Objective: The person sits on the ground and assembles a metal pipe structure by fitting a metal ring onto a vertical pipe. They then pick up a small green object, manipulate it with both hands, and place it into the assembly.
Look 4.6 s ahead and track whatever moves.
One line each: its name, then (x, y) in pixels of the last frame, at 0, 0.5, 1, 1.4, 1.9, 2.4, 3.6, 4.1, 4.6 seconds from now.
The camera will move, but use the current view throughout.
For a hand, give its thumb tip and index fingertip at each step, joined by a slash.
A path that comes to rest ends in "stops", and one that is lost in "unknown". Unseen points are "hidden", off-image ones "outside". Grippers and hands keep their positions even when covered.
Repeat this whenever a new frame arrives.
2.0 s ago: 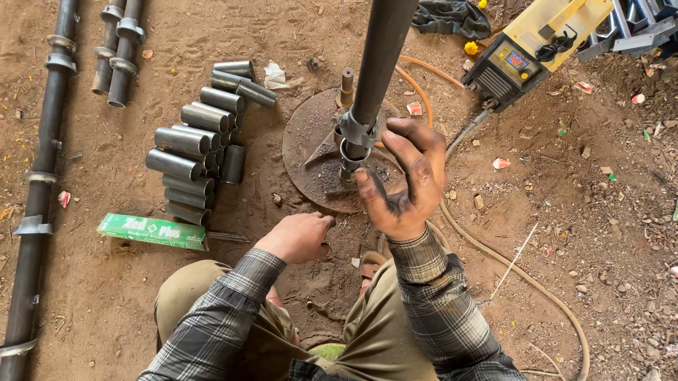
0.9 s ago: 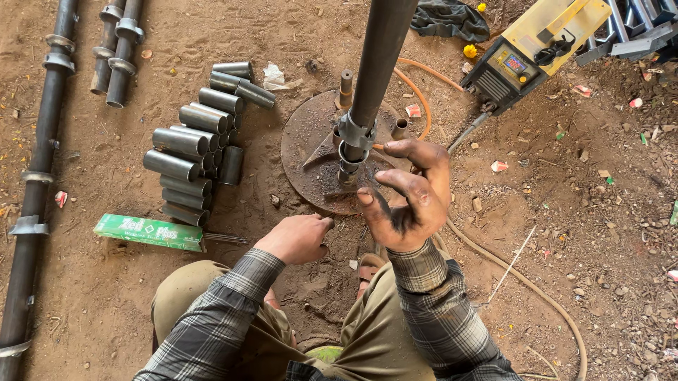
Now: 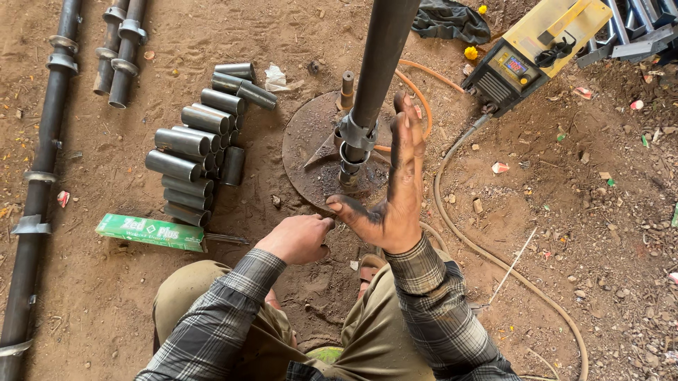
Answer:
long steel pipe with collars: (377, 68) (377, 68) (377, 68) (377, 68) (377, 68) (430, 12) (434, 17) (427, 18) (406, 17)
left hand: (323, 253)/(324, 229) (324, 254)/(324, 231) (324, 255)/(329, 228) (338, 260)/(339, 228) (340, 257)/(342, 223) (344, 258)/(346, 225) (359, 260)/(359, 229) (359, 259)/(357, 232) (332, 264)/(335, 232)
right hand: (328, 202)/(404, 118) (325, 213)/(401, 110) (340, 174)/(414, 83) (370, 137)/(440, 72) (367, 133)/(430, 67) (376, 125)/(437, 65) (404, 121)/(442, 69) (402, 118)/(441, 67) (374, 104)/(422, 63)

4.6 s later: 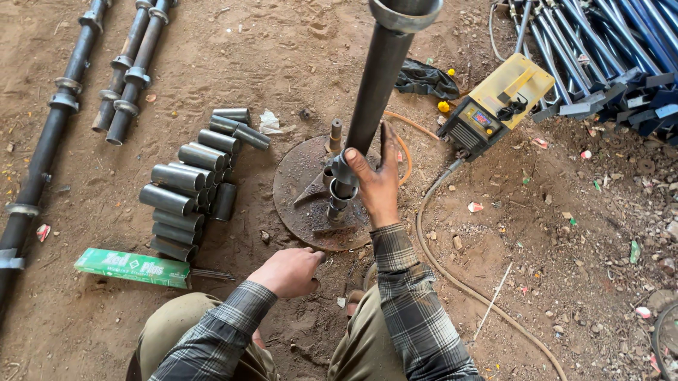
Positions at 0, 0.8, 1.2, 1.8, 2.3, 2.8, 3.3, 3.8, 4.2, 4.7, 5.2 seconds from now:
long steel pipe with collars: (374, 89) (338, 88) (309, 107) stops
left hand: (314, 286)/(317, 259) (256, 300)/(261, 285) (222, 313)/(229, 298) (223, 324)/(225, 311) (216, 328)/(218, 316) (215, 328)/(219, 314) (213, 326)/(216, 313) (219, 328)/(226, 310) (229, 320)/(237, 302) (235, 316)/(239, 303) (227, 318)/(234, 297)
right hand: (348, 153)/(386, 123) (293, 163)/(339, 134) (244, 213)/(256, 193) (182, 300)/(176, 265) (178, 299)/(174, 265) (179, 300)/(176, 265) (177, 298)/(175, 264) (181, 303)/(180, 267) (196, 300)/(191, 264) (204, 294)/(197, 260) (190, 296)/(185, 260)

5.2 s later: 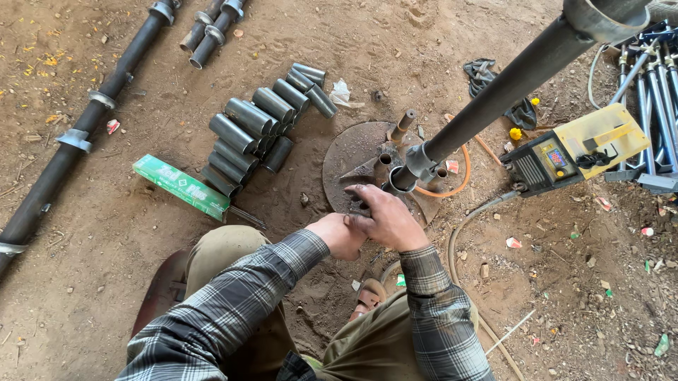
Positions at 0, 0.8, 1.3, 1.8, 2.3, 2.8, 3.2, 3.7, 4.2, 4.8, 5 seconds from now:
left hand: (351, 253)/(355, 237) (350, 253)/(351, 242) (354, 253)/(357, 241) (353, 254)/(357, 240) (353, 254)/(357, 240) (357, 254)/(358, 242) (353, 257)/(363, 243) (334, 260)/(337, 246) (343, 255)/(346, 246) (326, 276)/(332, 250) (340, 279)/(343, 256)
right hand: (346, 219)/(348, 186) (350, 222)/(353, 188) (354, 221)/(355, 187) (353, 221)/(355, 187) (352, 221)/(355, 188) (358, 222)/(359, 187) (361, 218)/(365, 185) (346, 212)/(351, 180) (402, 370)/(366, 303) outside outside

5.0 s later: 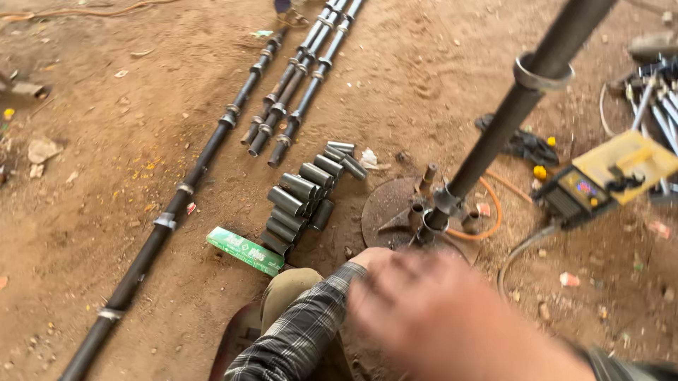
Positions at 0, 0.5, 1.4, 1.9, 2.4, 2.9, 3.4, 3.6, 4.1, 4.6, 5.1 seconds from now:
left hand: (402, 283)/(400, 267) (422, 197)/(418, 197) (430, 171)/(436, 174) (431, 171)/(435, 168) (435, 177)/(437, 173) (432, 176)/(435, 171) (431, 177)/(434, 172) (433, 177)/(436, 173) (433, 177)/(435, 172) (426, 178)/(426, 173) (422, 179)/(428, 175)
right hand: (393, 309)/(378, 280) (448, 190)/(443, 185) (447, 178)/(440, 172) (440, 179)/(434, 171) stops

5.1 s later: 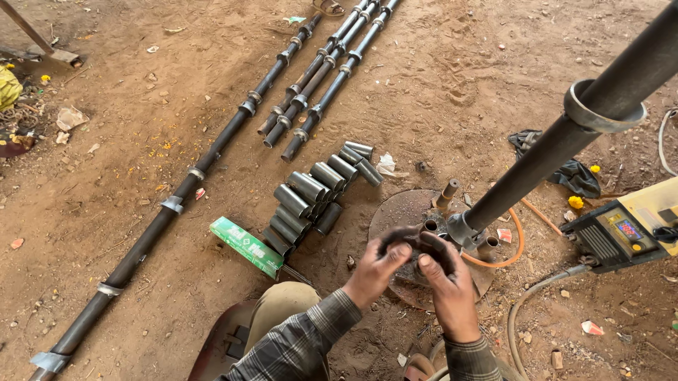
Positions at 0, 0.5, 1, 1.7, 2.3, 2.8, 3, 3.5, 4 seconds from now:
left hand: (401, 251)/(416, 237) (398, 263)/(409, 245) (400, 262)/(404, 244) (387, 245)/(393, 232) (303, 245)/(304, 237) (359, 262)/(356, 243) (366, 272)/(372, 250) (370, 298)/(376, 284) (380, 286)/(387, 270)
right hand: (426, 258)/(426, 236) (410, 255)/(409, 236) (414, 259)/(414, 242) (412, 239)/(410, 223) (409, 310)/(420, 290) (426, 282)/(439, 261) (395, 272)/(408, 241) (378, 276)/(367, 240) (375, 264)/(369, 236)

